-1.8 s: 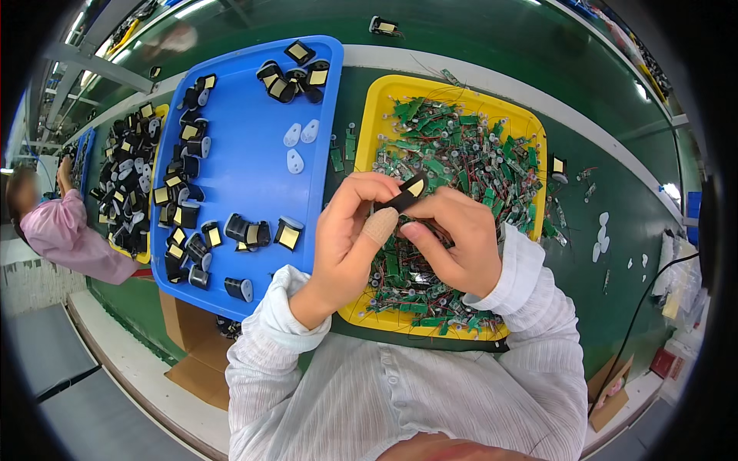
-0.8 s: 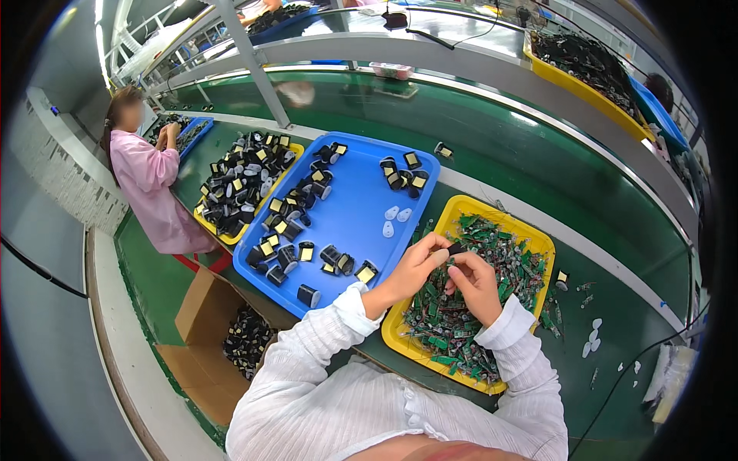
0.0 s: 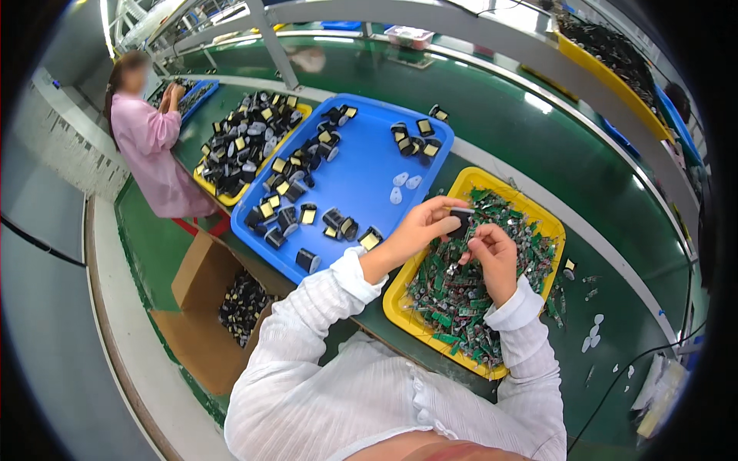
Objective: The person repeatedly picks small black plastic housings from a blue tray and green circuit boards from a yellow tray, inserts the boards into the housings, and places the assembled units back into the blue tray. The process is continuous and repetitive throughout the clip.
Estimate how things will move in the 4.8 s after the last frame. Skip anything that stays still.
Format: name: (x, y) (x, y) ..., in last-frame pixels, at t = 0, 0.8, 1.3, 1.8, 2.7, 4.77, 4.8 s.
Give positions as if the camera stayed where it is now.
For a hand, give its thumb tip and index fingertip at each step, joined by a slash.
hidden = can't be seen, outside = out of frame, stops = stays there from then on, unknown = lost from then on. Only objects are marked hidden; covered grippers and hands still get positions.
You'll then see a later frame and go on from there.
black plastic housing with yellow label: (459, 222) (458, 207) (452, 216) (457, 232) (456, 232) (560, 173) (560, 170)
left hand: (456, 222)/(466, 206) (462, 211)/(468, 198) (464, 227)/(463, 208) (451, 236)/(461, 217) (455, 238)/(460, 216) (355, 115)/(337, 106) (357, 112)/(339, 106)
right hand: (468, 242)/(472, 238) (486, 232)/(481, 224) (482, 236)/(482, 233) (472, 244)/(474, 239) (465, 245)/(470, 246) (567, 198)/(571, 195) (568, 192)/(572, 190)

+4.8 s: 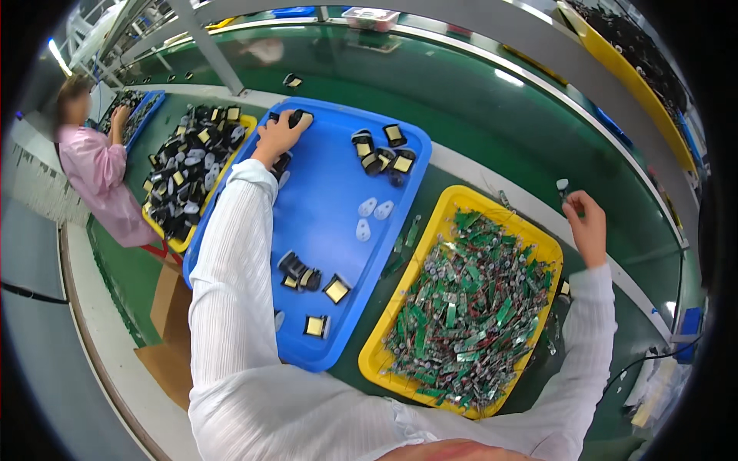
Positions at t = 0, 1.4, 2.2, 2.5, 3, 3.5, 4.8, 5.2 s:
black plastic housing with yellow label: (563, 191) (427, 134) stops
bunch of white plastic caps: (371, 216) (361, 234) (580, 332) (597, 356) (582, 430) hidden hidden hidden
heap of black plastic housings: (256, 247) (256, 247) (256, 247) (256, 247) (256, 247) (256, 247) (298, 270) (301, 287)
left hand: (310, 119)/(291, 111) (358, 249)/(371, 221) (572, 334)/(573, 323) (584, 363)/(599, 337) outside (299, 157)/(287, 134) (331, 220)/(330, 200) (332, 245)/(336, 227)
right hand: (566, 208)/(571, 204) (581, 414)/(590, 399) outside outside outside (398, 195)/(394, 169) (334, 188)/(356, 181) (365, 222)/(365, 209)

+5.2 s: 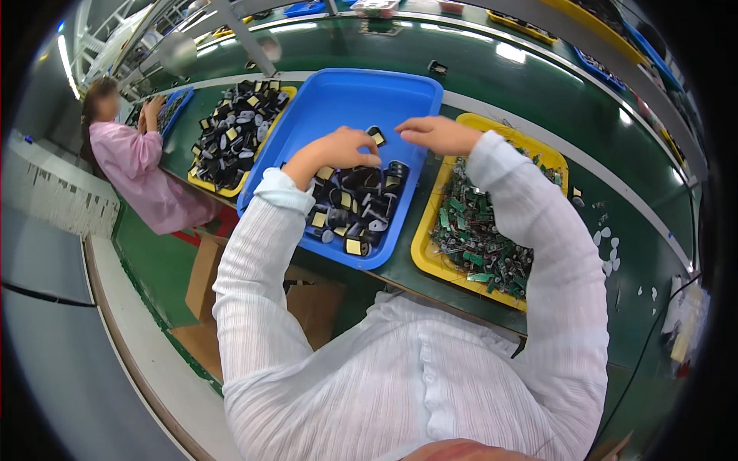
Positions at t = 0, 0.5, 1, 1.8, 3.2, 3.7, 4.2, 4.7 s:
green circuit board with wires: hidden hidden (536, 180) (512, 176) (504, 184) hidden hidden hidden
heap of black plastic housings: (352, 202) (329, 199) stops
left hand: (375, 165)/(376, 155) (390, 173)/(392, 158) (498, 177)/(487, 162) (489, 180)/(490, 164) (491, 184)/(494, 171) (493, 178)/(496, 168) (492, 171)/(491, 166) (495, 173)/(494, 167)
right hand: (402, 135)/(399, 133) (577, 193)/(569, 182) (538, 187)/(539, 177) (520, 181)/(520, 172) (502, 194)/(517, 179) (497, 192)/(499, 180) (498, 183)/(497, 183) (505, 179)/(501, 184)

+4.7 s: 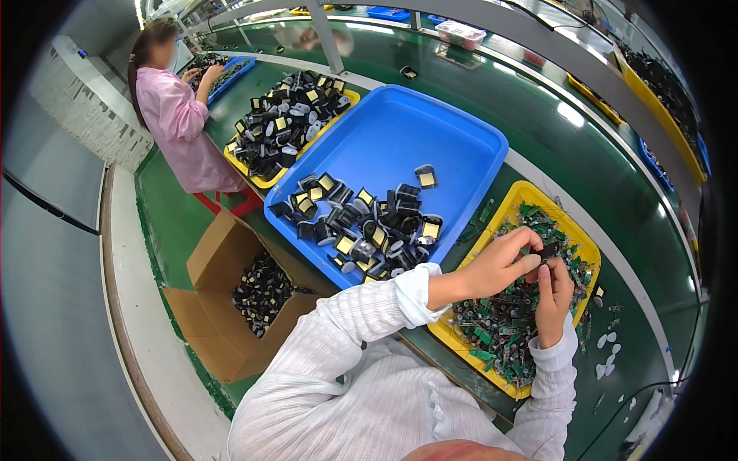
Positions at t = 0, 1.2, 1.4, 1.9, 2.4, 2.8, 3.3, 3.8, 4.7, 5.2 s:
black plastic housing with yellow label: (547, 251) (533, 237) (536, 255) (535, 253) (533, 254) (537, 257) (542, 255) (538, 257) (610, 166) (610, 166)
left hand: (536, 259)/(536, 252) (530, 248)/(538, 224) (531, 255)/(547, 237) (529, 256)/(537, 234) (529, 253)/(536, 237) (529, 265)/(537, 237) (532, 272)/(547, 239) (525, 272)/(540, 245) (343, 291)/(344, 153) unknown
right hand: (542, 266)/(536, 270) (540, 270)/(541, 260) (543, 270)/(547, 261) (543, 269)/(545, 259) (539, 272)/(543, 264) (538, 274)/(534, 275) (531, 279)/(535, 279) (536, 280)/(540, 274) (621, 187)/(622, 166) (661, 357)/(688, 285)

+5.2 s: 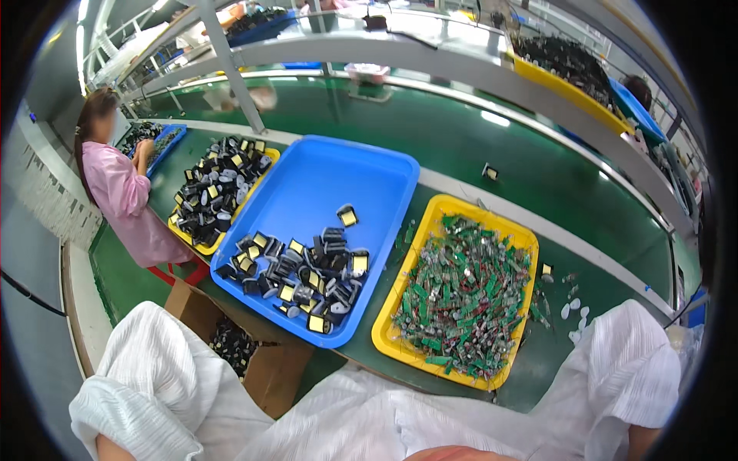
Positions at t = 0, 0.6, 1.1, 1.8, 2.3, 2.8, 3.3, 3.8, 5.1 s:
black plastic housing with yellow label: (347, 216) (347, 216) (347, 216) (344, 220) (348, 193) (443, 230) (448, 252) (458, 256) (453, 258)
green circuit board with wires: hidden hidden hidden hidden (440, 260) (461, 245) (466, 260) (458, 269) hidden
right hand: (595, 307)/(600, 231) (557, 299)/(563, 240) (577, 328)/(594, 273) (557, 266)/(565, 247) (447, 263)/(451, 255) (473, 250)/(475, 243) (463, 265)/(458, 258) (457, 272)/(459, 274) (453, 273)/(453, 271)

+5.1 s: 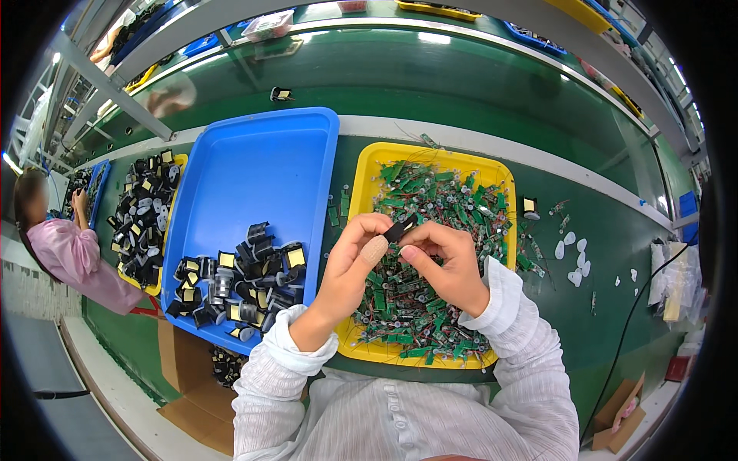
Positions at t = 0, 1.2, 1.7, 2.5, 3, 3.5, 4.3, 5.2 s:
black plastic housing with yellow label: (400, 229) (390, 238) (383, 238) (385, 241) (381, 243) (450, 105) (428, 106) (428, 106)
black plastic housing with yellow label: hidden hidden hidden (257, 233) (257, 233) (260, 232) (335, 221) (385, 234)
green circuit board with wires: hidden hidden hidden hidden hidden hidden (394, 172) (404, 257)
left hand: (382, 243)/(389, 232) (393, 253)/(386, 217) (393, 255)/(386, 214) (389, 257)/(384, 208) (399, 260)/(396, 223) (269, 230)/(249, 231) (324, 209)/(328, 224) (400, 272)/(384, 247)
right hand: (404, 251)/(404, 246) (414, 244)/(415, 238) (403, 252)/(405, 252) (402, 259)/(401, 249) (402, 264)/(401, 250) (461, 116)/(460, 109) (404, 172)/(403, 164) (406, 268)/(412, 262)

